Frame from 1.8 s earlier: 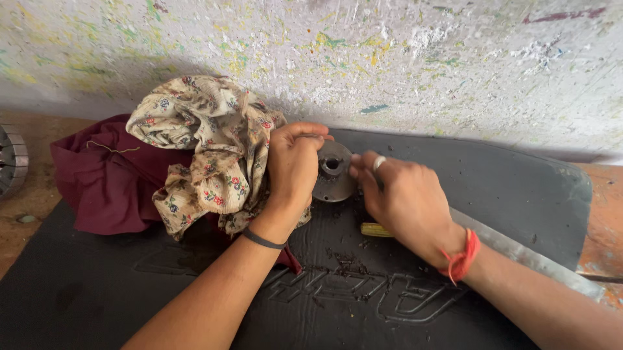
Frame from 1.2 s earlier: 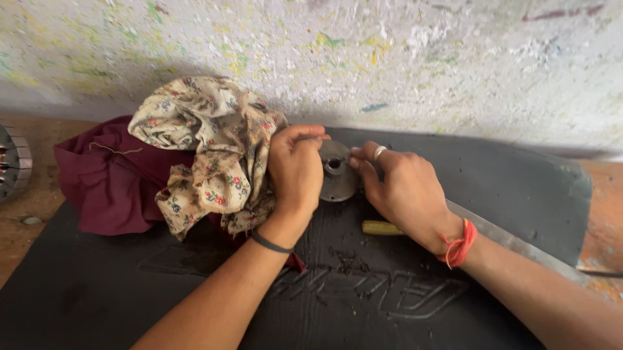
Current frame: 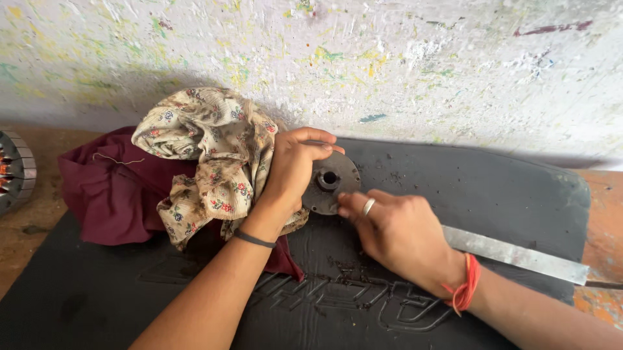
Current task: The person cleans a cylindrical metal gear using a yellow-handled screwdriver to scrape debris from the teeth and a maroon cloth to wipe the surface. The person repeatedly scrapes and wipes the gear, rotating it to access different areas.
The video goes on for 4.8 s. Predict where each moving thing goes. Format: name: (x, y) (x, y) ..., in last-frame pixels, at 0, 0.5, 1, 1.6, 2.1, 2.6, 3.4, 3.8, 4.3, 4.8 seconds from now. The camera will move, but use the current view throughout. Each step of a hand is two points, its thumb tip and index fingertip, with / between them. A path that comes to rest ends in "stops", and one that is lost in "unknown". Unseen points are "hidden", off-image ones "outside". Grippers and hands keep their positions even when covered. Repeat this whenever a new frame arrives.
cylindrical metal gear: (332, 185) (330, 183) (328, 184) (329, 188) (332, 184) (337, 179) (338, 188) (340, 188) (340, 181) (345, 184)
yellow-handled screwdriver: (378, 239) (378, 239) (378, 239) (378, 239) (378, 239) (398, 244) (375, 167) (403, 169) (424, 157) (428, 159)
long flat metal blade: (492, 248) (487, 231) (484, 216) (483, 220) (508, 226) (406, 197) stops
left hand: (327, 146)/(336, 139) (330, 147)/(339, 140) (328, 149)/(341, 141) (331, 149)/(341, 146) (328, 146)/(348, 138) (354, 157)/(350, 148) (348, 159)/(352, 151) (349, 159)/(351, 151) (326, 142)/(326, 140) (347, 153)/(356, 139)
right hand: (347, 201)/(342, 193) (357, 199)/(350, 193) (363, 190)/(351, 181) (362, 197)/(358, 187) (383, 177)/(390, 169) (426, 242)/(422, 241) (372, 187)/(382, 157) (394, 174)/(398, 159) (409, 166)/(415, 152) (405, 163)/(404, 153)

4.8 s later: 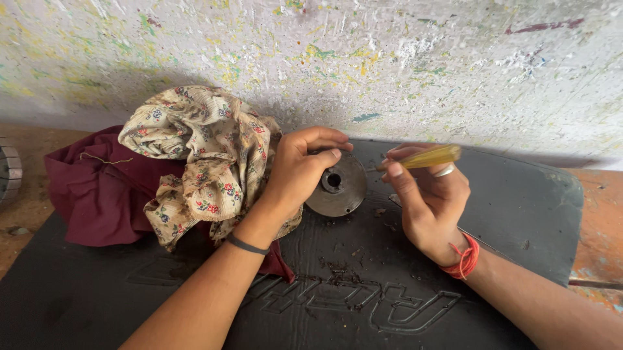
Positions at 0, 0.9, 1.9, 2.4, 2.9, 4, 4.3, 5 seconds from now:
cylindrical metal gear: (336, 186) (340, 191) (353, 180) stops
yellow-handled screwdriver: (415, 160) (396, 165) (427, 212) (520, 293) stops
maroon cloth: (103, 187) (103, 187) (103, 187) (70, 186) outside outside outside outside
left hand: (337, 154)/(347, 139) (339, 156)/(352, 143) (210, 75)/(193, 52) (186, 135)/(139, 122) outside outside/(568, 55) (549, 34)/(567, 17) outside
right hand: (395, 164)/(394, 154) (375, 162)/(377, 159) (428, 223)/(445, 207) (398, 245)/(374, 209) (434, 190)/(408, 153) (463, 161)/(543, 55) outside/(592, 17) (526, 11)/outside

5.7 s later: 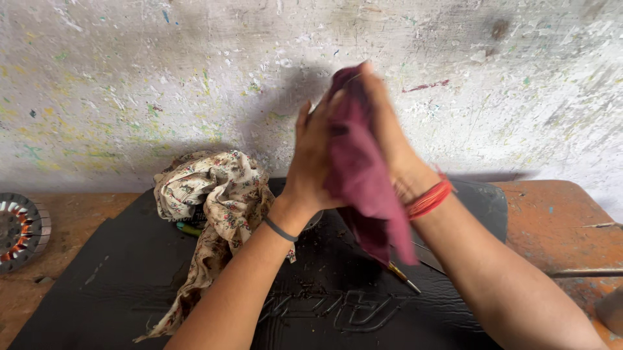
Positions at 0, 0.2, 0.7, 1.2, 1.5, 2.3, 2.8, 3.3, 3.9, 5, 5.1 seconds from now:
maroon cloth: (364, 170) (319, 175) (287, 144) (279, 135) (320, 188) (429, 117) (400, 186) (383, 187) (372, 190) (387, 176) (359, 189)
left hand: (383, 183)/(358, 102) (324, 145)/(326, 121) (295, 162)/(315, 156) (307, 126)/(324, 127) (325, 106)/(351, 113) (385, 148)/(428, 118) (279, 85)/(372, 88) (293, 88)/(396, 100) (228, 89)/(312, 72) (301, 94)/(375, 97) (276, 90)/(351, 87)
right hand: (367, 60)/(336, 88) (316, 118)/(293, 136) (282, 168)/(320, 181) (300, 162)/(323, 138) (325, 160)/(323, 78) (479, 72)/(445, 86) (331, 125)/(333, 110) (396, 59)/(391, 65) (296, 172)/(298, 175) (453, 55)/(441, 48) (384, 132)/(380, 94)

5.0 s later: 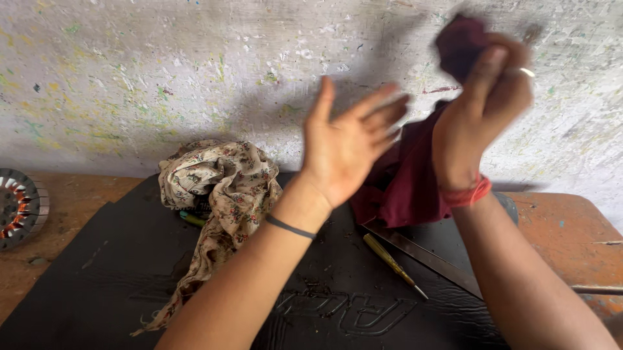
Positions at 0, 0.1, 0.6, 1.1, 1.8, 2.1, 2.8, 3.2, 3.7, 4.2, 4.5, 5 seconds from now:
cylindrical metal gear: (318, 209) (318, 209) (318, 209) (318, 209) (318, 209) (318, 209) (288, 198) (295, 199) (300, 200) (304, 204) (300, 203) (295, 204)
maroon cloth: (414, 170) (385, 184) (407, 183) (360, 176) (457, 172) (418, 218) (418, 213) (418, 205) (406, 202) (399, 210) (408, 213) (374, 213)
floral cream cloth: (222, 196) (222, 196) (222, 196) (222, 196) (214, 209) (192, 218) (177, 193) stops
left hand: (320, 83)/(394, 90) (293, 78)/(370, 79) (316, 87)/(381, 106) (341, 63)/(345, 77) (216, 200)/(226, 196) (209, 185)/(216, 165) (308, 233)/(299, 155) (305, 234)/(306, 162) (305, 234)/(307, 163) (306, 238)/(309, 170) (295, 183)/(297, 168) (285, 184)/(287, 186)
right hand: (483, 49)/(470, 40) (404, 126)/(402, 86) (354, 148)/(334, 137) (353, 123)/(352, 105) (514, 61)/(495, 51) (380, 160)/(378, 148) (319, 176)/(314, 169) (326, 188)/(321, 180) (323, 173)/(321, 163) (323, 221)/(321, 216) (336, 193)/(336, 188) (300, 219)/(295, 206)

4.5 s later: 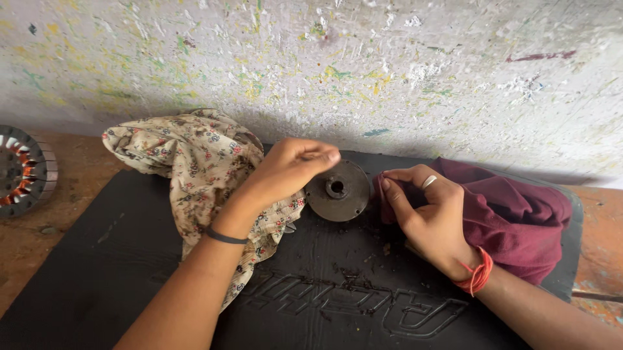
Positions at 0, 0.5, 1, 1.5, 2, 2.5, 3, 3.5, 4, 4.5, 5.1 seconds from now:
cylindrical metal gear: (339, 191) (333, 191) (339, 196) (341, 185) (344, 193) (347, 195) (345, 196) (344, 191) (344, 193) (349, 194) (351, 194)
yellow-handled screwdriver: (412, 247) (412, 247) (412, 247) (439, 266) (418, 148) (399, 158) (417, 148) (412, 158) (419, 153) (420, 171) (402, 172)
maroon cloth: (501, 222) (478, 225) (521, 219) (518, 223) (518, 223) (518, 223) (518, 223) (518, 223) (518, 223) (506, 223) (512, 223)
left hand: (336, 167)/(336, 150) (323, 167)/(322, 170) (321, 170)/(321, 166) (354, 219)/(330, 149) (338, 224)/(362, 138) (338, 222)/(363, 147) (343, 227)/(362, 147) (345, 226)/(356, 147) (342, 223)/(361, 151) (346, 223)/(366, 155) (349, 221)/(363, 159)
right hand: (387, 184)/(387, 178) (346, 213)/(344, 198) (412, 189)/(417, 187) (422, 262)/(455, 258) (416, 147)/(413, 149) (393, 163)/(395, 151) (403, 148)/(409, 140) (409, 152)/(406, 158) (422, 148)/(416, 148) (405, 173)/(414, 166) (388, 178)/(402, 182)

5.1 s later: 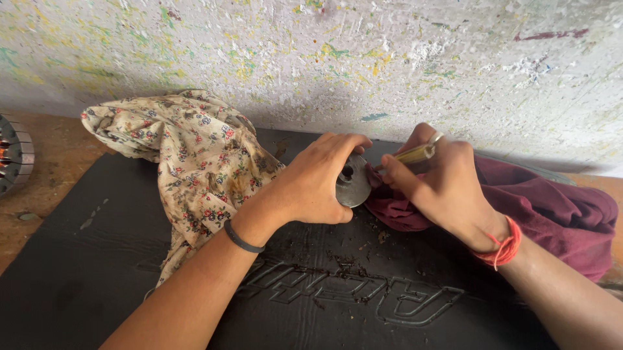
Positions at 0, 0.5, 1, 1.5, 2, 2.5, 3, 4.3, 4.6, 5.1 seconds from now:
cylindrical metal gear: (352, 180) (354, 182) (352, 183) (355, 183) (350, 179) (349, 178) (340, 168) (340, 173) (332, 173) (343, 173)
yellow-handled screwdriver: (407, 157) (414, 152) (422, 160) (410, 152) (405, 163) (390, 168) (424, 146) (415, 164) (408, 198) (431, 165)
maroon cloth: (526, 212) (532, 213) (534, 217) (529, 212) (528, 212) (524, 212) (521, 206) (513, 218) stops
left hand: (349, 208)/(366, 143) (350, 207)/(366, 147) (346, 208)/(368, 146) (354, 209)/(368, 169) (359, 215)/(363, 137) (358, 220)/(363, 135) (352, 200)/(349, 122) (349, 209)/(356, 120) (330, 209)/(334, 127) (348, 206)/(354, 132)
right hand: (392, 163)/(406, 168) (391, 158)/(400, 158) (395, 156)/(405, 158) (392, 159)/(395, 163) (398, 162)/(383, 147) (384, 168)/(373, 162) (398, 153)/(389, 158) (388, 159)/(388, 156) (387, 197)/(380, 199) (444, 136)/(408, 152)

